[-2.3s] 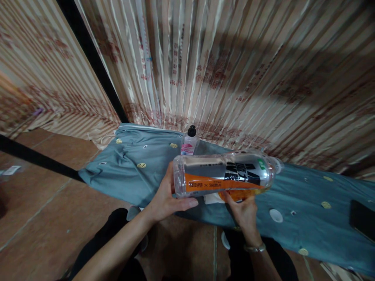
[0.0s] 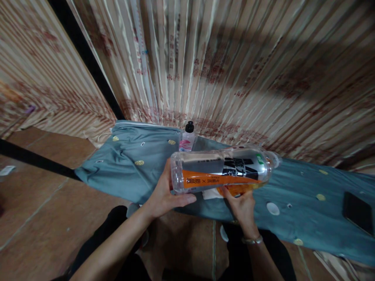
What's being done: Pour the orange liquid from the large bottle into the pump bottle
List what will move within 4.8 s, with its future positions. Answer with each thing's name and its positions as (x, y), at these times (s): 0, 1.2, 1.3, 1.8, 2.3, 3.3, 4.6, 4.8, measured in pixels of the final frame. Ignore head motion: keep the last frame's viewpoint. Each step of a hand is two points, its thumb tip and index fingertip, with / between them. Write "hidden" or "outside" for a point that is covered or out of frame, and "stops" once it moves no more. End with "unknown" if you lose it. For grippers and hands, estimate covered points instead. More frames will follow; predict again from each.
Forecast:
left hand: (198, 200)/(190, 159) (198, 201)/(190, 160) (198, 201)/(190, 160) (198, 201)/(191, 158) (198, 203)/(190, 160) (200, 208)/(190, 163) stops

